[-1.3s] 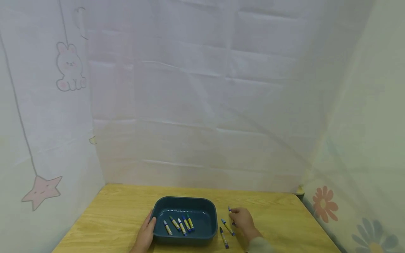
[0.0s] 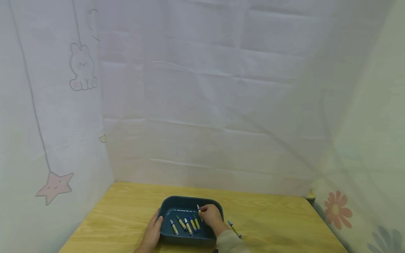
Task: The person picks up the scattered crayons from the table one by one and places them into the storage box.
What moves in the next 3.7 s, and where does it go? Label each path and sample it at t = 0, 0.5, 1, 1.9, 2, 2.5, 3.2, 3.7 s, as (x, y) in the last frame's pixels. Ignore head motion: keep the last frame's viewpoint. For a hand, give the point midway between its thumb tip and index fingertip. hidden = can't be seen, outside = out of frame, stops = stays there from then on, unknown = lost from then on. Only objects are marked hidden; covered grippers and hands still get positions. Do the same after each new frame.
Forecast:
gray-blue crayon: (200, 211) (198, 219) stops
right hand: (204, 213) (202, 220) (202, 216) (237, 214) (239, 218) (239, 230) (239, 230) unknown

